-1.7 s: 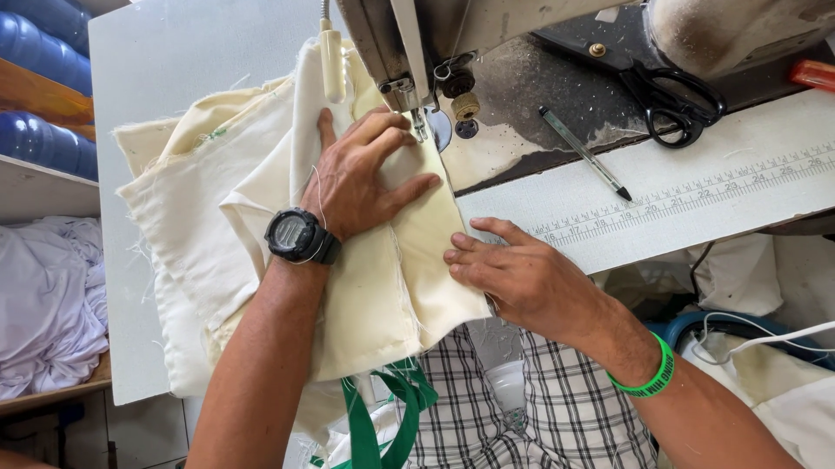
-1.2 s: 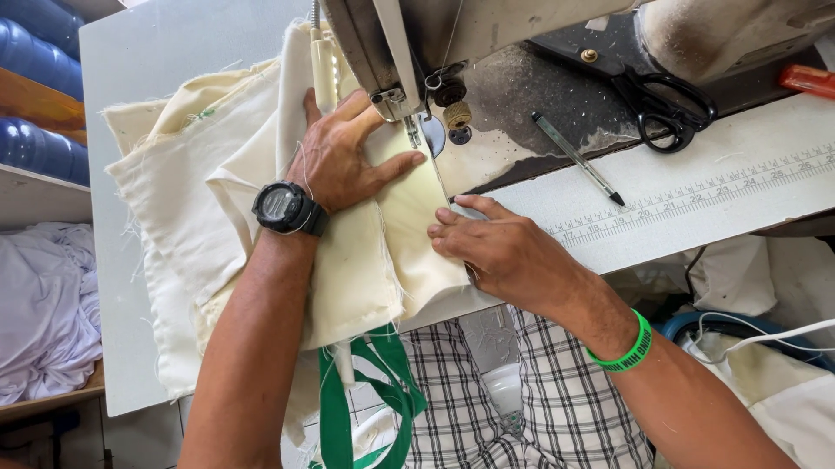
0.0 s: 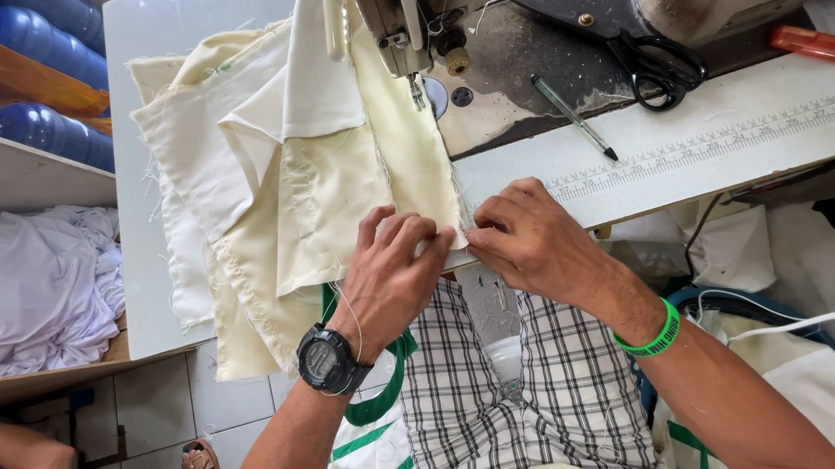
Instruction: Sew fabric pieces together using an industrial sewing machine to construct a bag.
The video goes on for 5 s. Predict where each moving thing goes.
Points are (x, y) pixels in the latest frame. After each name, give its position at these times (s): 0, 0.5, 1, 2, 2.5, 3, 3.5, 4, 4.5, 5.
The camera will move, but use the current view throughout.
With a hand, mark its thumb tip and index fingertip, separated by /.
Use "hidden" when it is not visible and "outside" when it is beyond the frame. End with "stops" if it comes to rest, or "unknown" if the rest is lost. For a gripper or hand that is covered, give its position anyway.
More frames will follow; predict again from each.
cream and white fabric bag with green handles: (298, 182) (296, 182) (295, 178) (291, 179) (292, 174) (291, 163) (282, 146) (272, 131) (269, 116) (267, 121)
left hand: (442, 244)/(449, 237) (449, 243)/(454, 242) (459, 257)/(455, 251) (445, 207)/(437, 147) (454, 221)/(446, 161) (450, 203)/(442, 144) (441, 178)/(424, 121) (430, 153)/(414, 98) (419, 136)/(430, 128) (426, 200)/(432, 156)
right hand: (467, 244)/(467, 242) (474, 254)/(472, 248) (472, 256)/(468, 238) (464, 243)/(461, 232) (466, 243)/(463, 230) (463, 225)/(457, 209) (453, 203)/(452, 188) (446, 180)/(437, 143) (446, 179)/(438, 142) (448, 186)/(441, 159)

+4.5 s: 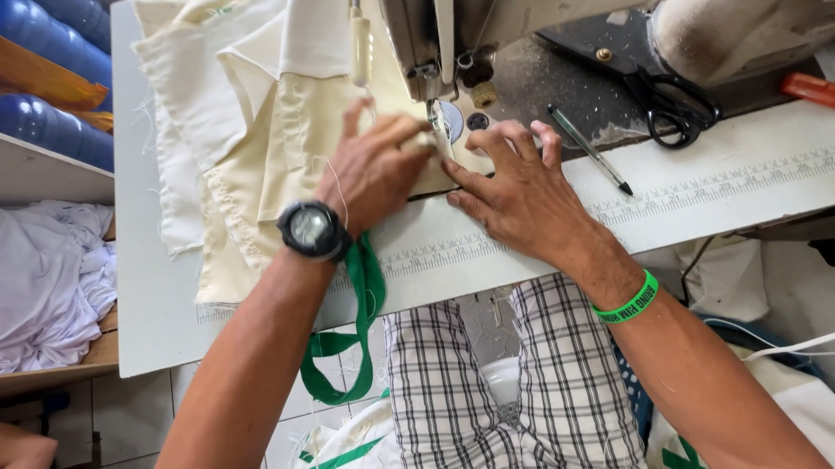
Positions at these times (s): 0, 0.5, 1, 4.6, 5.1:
cream and white fabric bag with green handles: (280, 130) (278, 135) (272, 133) (180, 194) (194, 284)
black tailor scissors: (631, 74) (631, 74) (631, 74) (631, 74) (608, 82)
left hand: (428, 157)/(440, 150) (433, 222)/(441, 179) (427, 220)/(437, 177) (319, 151)/(280, 118) (389, 268)/(356, 226)
right hand: (453, 201)/(446, 164) (456, 209)/(450, 182) (452, 197)/(445, 179) unknown

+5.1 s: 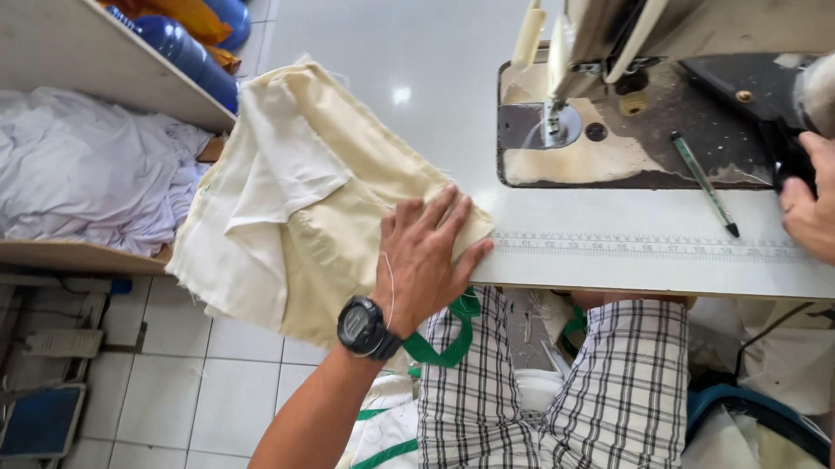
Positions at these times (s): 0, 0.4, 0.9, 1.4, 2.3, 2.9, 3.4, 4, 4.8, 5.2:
cream and white fabric bag with green handles: (313, 208) (325, 209) (335, 199) (325, 216) (347, 216) (386, 296) (400, 309) (403, 306) (402, 293) (398, 297)
black tailor scissors: (767, 120) (692, 195) (579, 309) (671, 274) (655, 169) (664, 198) (651, 215) (740, 289) (706, 290) (687, 268)
left hand: (490, 244)/(465, 198) (472, 225)/(481, 193) (478, 225)/(471, 223) (482, 236)/(476, 223) (352, 97)/(288, 51) (504, 343)/(496, 271) (527, 305)/(552, 285) (526, 314)/(546, 299) (511, 310)/(497, 330) (531, 312)/(532, 262)

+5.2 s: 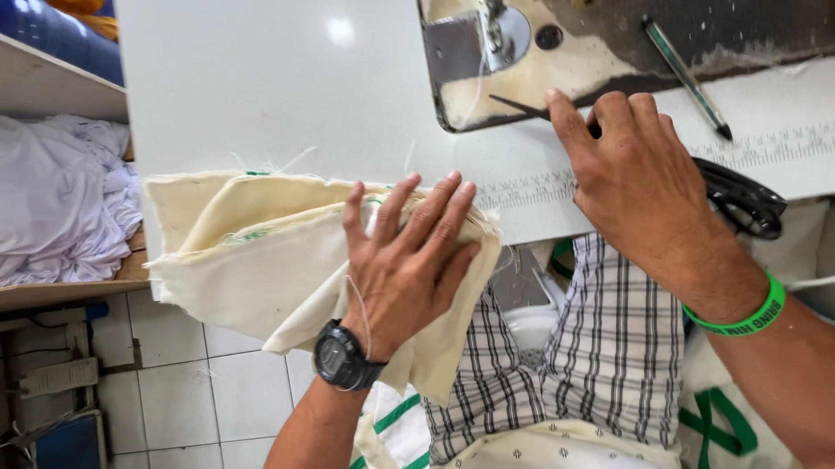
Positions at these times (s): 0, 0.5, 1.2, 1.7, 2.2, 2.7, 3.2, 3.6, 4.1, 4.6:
cream and white fabric bag with green handles: (326, 261) (312, 275) (328, 266) (328, 338) (416, 372) (417, 380) (431, 363) (425, 380) (81, 403) (138, 328)
black tailor scissors: (646, 156) (602, 110) stops
left hand: (480, 243)/(470, 187) (394, 242)/(403, 201) (437, 248)/(408, 239) (468, 467)/outside (317, 457)/(339, 467) (307, 421)/(303, 426) outside/(344, 465) (432, 388)/(430, 373) outside unknown
right hand: (615, 154)/(559, 93) (559, 113)/(542, 54) (475, 212)/(476, 207) (483, 299)/(499, 295) (594, 307)/(586, 290) (601, 378)/(565, 378) (599, 349)/(573, 338) (592, 342)/(566, 336) (553, 304)/(544, 270) (552, 305)/(543, 274)

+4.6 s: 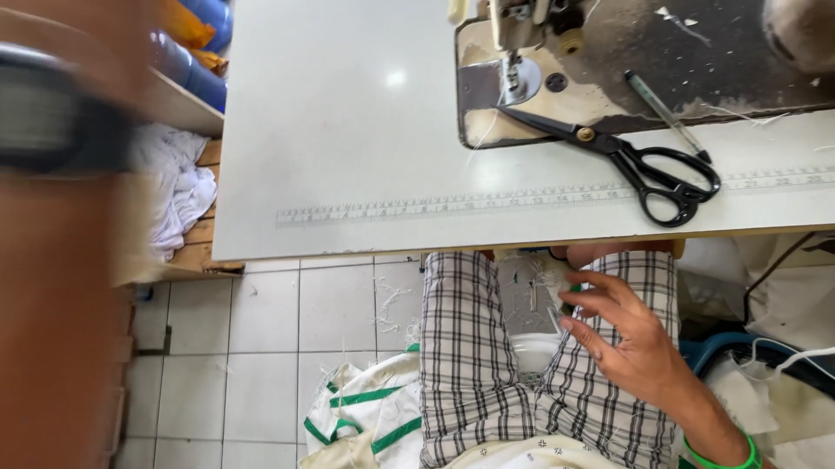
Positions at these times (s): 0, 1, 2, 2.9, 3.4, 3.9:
cream and white fabric bag with green handles: (207, 297) (303, 200) (295, 190) (302, 191) (333, 214) (332, 217)
right hand: (567, 327)/(561, 298) (470, 243)/(503, 234) (460, 230)/(461, 215) (426, 253)/(430, 240) (522, 274)/(536, 266) (468, 183)/(501, 172)

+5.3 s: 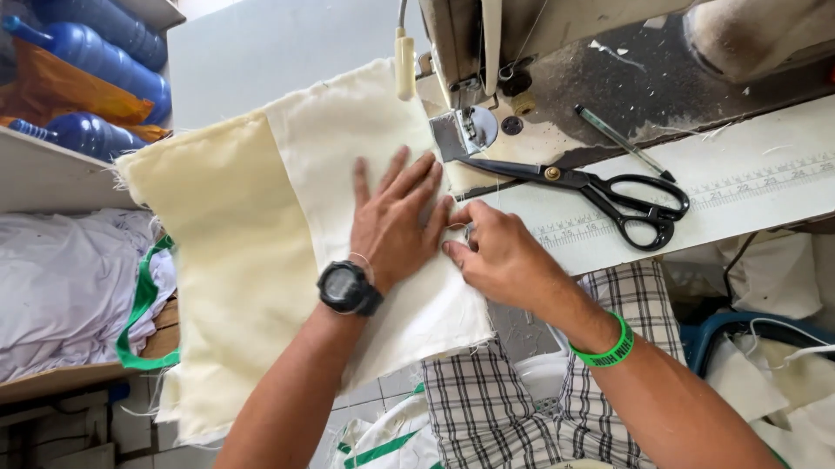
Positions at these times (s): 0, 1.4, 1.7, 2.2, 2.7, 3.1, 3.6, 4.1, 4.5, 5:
cream and white fabric bag with green handles: (307, 241) (284, 253) (284, 245) (310, 205) (312, 201) (316, 204) (323, 194) (311, 193) (319, 189) (318, 200)
left hand: (451, 203)/(444, 169) (458, 235)/(412, 155) (454, 231)/(407, 153) (486, 177)/(445, 108) (484, 170)/(447, 131) (484, 169)/(450, 122) (493, 164)/(459, 121) (480, 166)/(450, 118) (449, 235)/(447, 222) (409, 222)/(393, 206)
right hand: (449, 245)/(450, 228) (487, 209)/(471, 173) (524, 162)/(495, 149) (500, 136)/(504, 120) (504, 141)/(515, 133) (640, 89)/(654, 64) (801, 140)/(807, 94) outside (536, 278)/(541, 243) (448, 275)/(434, 239)

